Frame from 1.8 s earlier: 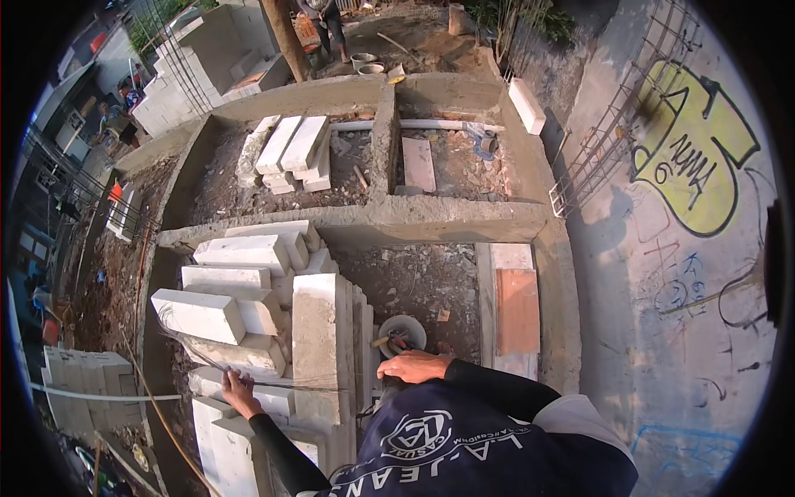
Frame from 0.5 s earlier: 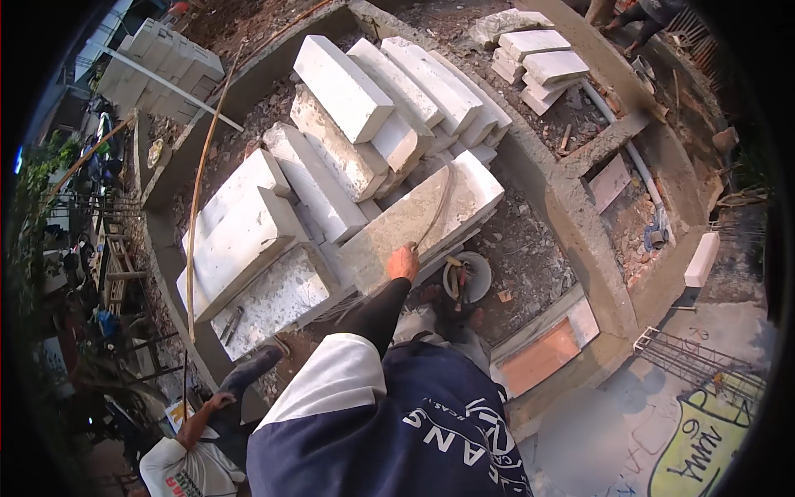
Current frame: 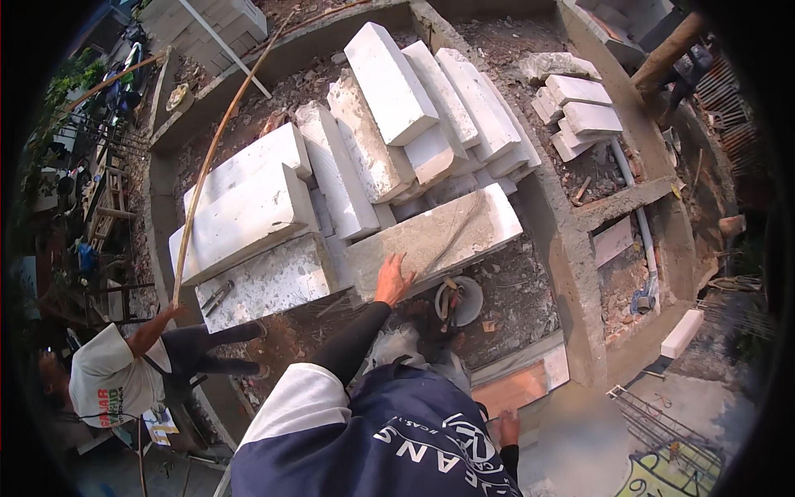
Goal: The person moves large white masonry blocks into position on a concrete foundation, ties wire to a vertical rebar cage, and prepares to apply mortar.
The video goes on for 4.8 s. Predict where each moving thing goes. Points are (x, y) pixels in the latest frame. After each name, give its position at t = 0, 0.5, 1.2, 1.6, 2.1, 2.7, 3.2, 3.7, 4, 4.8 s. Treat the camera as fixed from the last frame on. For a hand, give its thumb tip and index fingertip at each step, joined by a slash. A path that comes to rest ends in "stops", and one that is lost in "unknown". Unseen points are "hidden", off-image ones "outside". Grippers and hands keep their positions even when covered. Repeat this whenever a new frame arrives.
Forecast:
large white masonry block: (390, 82) (390, 82) (390, 82) (390, 81) (386, 84) (393, 120) (436, 171) (427, 184) (412, 186) (484, 335)
left hand: (414, 273)/(403, 251) (415, 260)/(370, 251) (437, 275)/(381, 266) stops
right hand: (503, 410)/(506, 405) (496, 320)/(506, 315) (426, 106)/(454, 100) (412, 109)/(439, 113) (404, 107)/(426, 113) (409, 155)/(436, 155) (467, 220)/(491, 207) (427, 265)/(468, 239) (427, 252)/(463, 236) (518, 411)/(550, 373)

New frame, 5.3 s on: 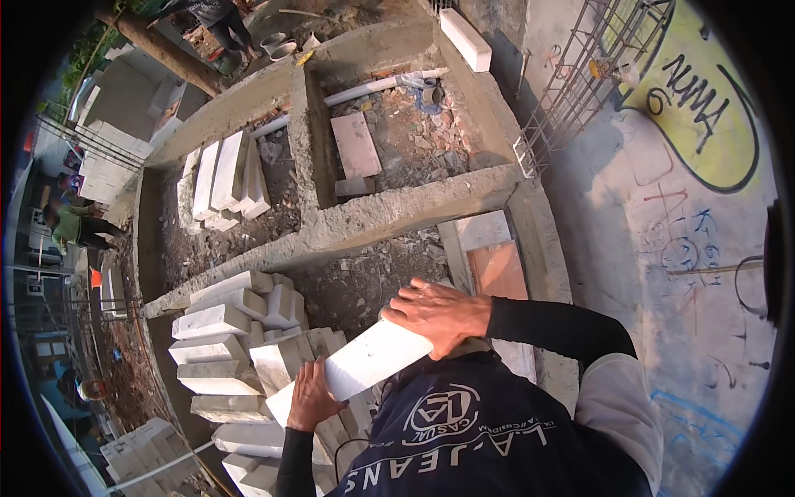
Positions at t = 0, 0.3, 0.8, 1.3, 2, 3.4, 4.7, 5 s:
large white masonry block: (360, 362) (341, 290) (307, 211) (326, 125) (359, 37) (396, 19) stops
left hand: (343, 400)/(324, 358) (324, 349)/(301, 303) (292, 271)/(271, 230) (309, 168)/(290, 140) (330, 59)/(330, 44) (382, 22)/(385, 11) (389, 22)/(388, 11) (390, 21)/(386, 11)
right hand: (434, 343)/(397, 314) (396, 264)/(357, 241) (356, 178)/(318, 163) (366, 106)/(338, 96) (398, 33)/(381, 16) (464, 53)/(476, 43) stops

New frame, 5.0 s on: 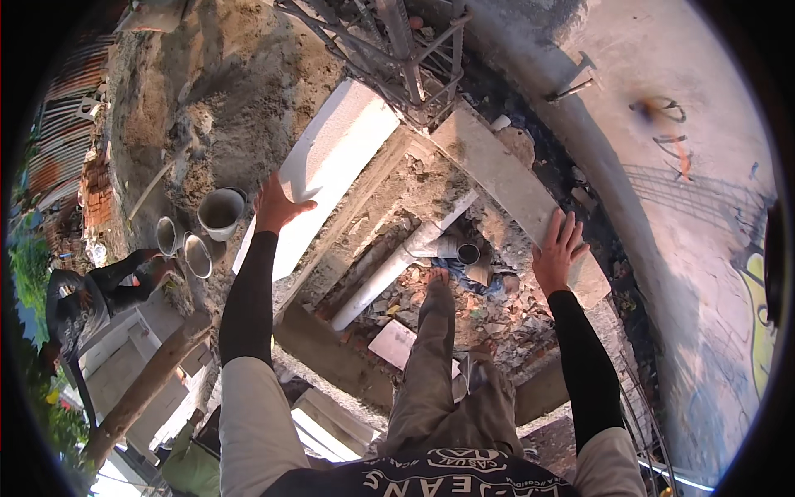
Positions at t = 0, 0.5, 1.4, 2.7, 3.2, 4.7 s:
large white masonry block: (320, 171) (323, 179) (316, 173) (312, 203) (320, 208) (322, 208)
left hand: (312, 207)/(274, 169) (323, 213)/(285, 177) (306, 208)/(274, 166) (341, 195)/(296, 173) (347, 204)/(311, 179) (353, 208)/(317, 179)

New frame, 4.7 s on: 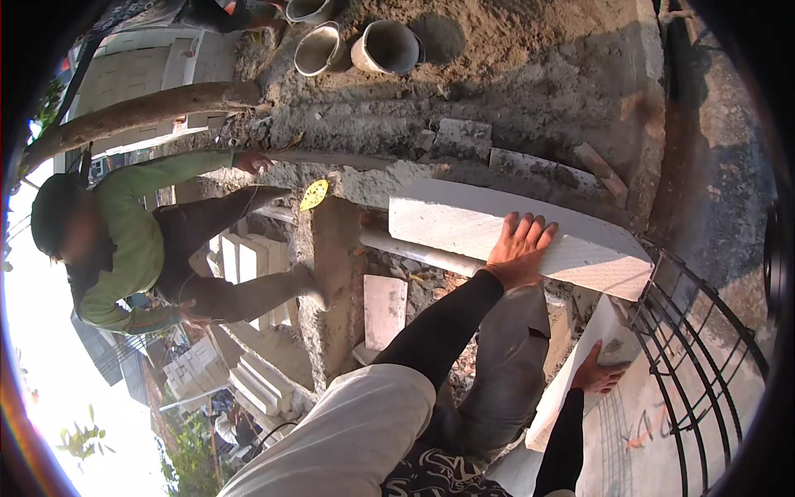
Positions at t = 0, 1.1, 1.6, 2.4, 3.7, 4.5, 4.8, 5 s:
large white masonry block: (524, 236) (541, 240) (540, 239) (536, 218) (501, 246) (532, 220) (532, 210) (541, 227)
left hand: (538, 270)/(554, 224) (542, 271)/(553, 225) (541, 264)/(551, 210) (425, 223)/(445, 179) (407, 247)/(422, 200) (418, 221)/(437, 178) (421, 205)/(442, 158) (433, 228)/(453, 183)
right hand: (601, 343)/(629, 364) (591, 355)/(624, 374) (592, 272)/(610, 232) (602, 260)/(602, 224) (578, 273)/(577, 234) (597, 258)/(597, 226) (597, 243)/(601, 208) (606, 264)/(607, 232)

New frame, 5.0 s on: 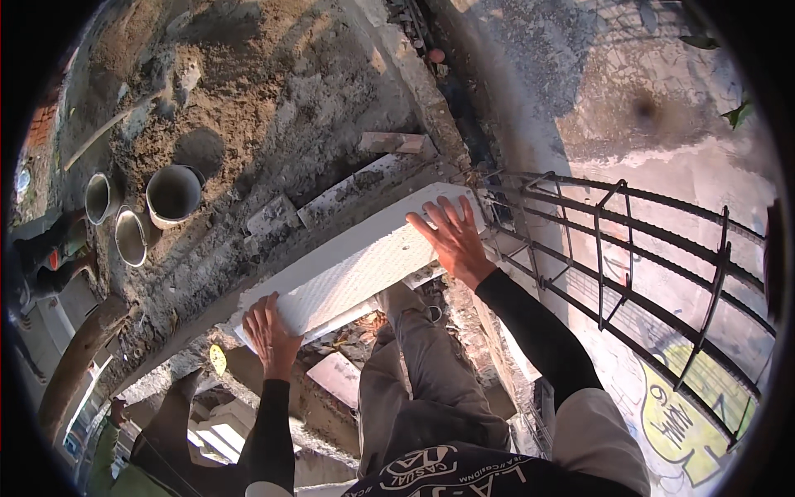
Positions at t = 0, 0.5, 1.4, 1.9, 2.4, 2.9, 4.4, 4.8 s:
large white masonry block: (358, 262) (353, 265) (368, 272) (371, 254) (367, 249) (372, 259) (303, 288) (303, 288)
left hand: (295, 329)/(274, 292) (295, 323)/(271, 282) (334, 274)/(299, 234) (321, 278)/(291, 239) (322, 272)/(289, 228) (349, 262)/(308, 213) (446, 450)/(446, 445) (438, 452)/(437, 442)
right hand: (436, 233)/(411, 214) (436, 224)/(408, 206) (507, 312)/(546, 290) (502, 309)/(540, 288) (503, 310)/(539, 290) (501, 308)/(538, 288) stops

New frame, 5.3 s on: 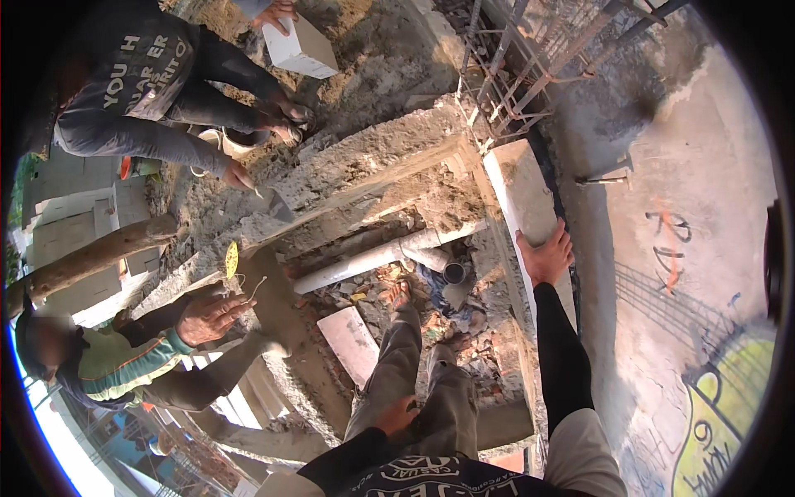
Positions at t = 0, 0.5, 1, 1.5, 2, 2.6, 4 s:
thin mason's string line: (258, 285) (258, 285) (250, 300) (303, 308) (313, 309) (341, 289) (338, 281)
left hand: (419, 409)/(416, 397) (286, 333)/(275, 317) (275, 350)/(276, 340) (380, 367)/(391, 362) (380, 381)/(386, 379) (375, 383)/(380, 384) (393, 376)/(394, 373)

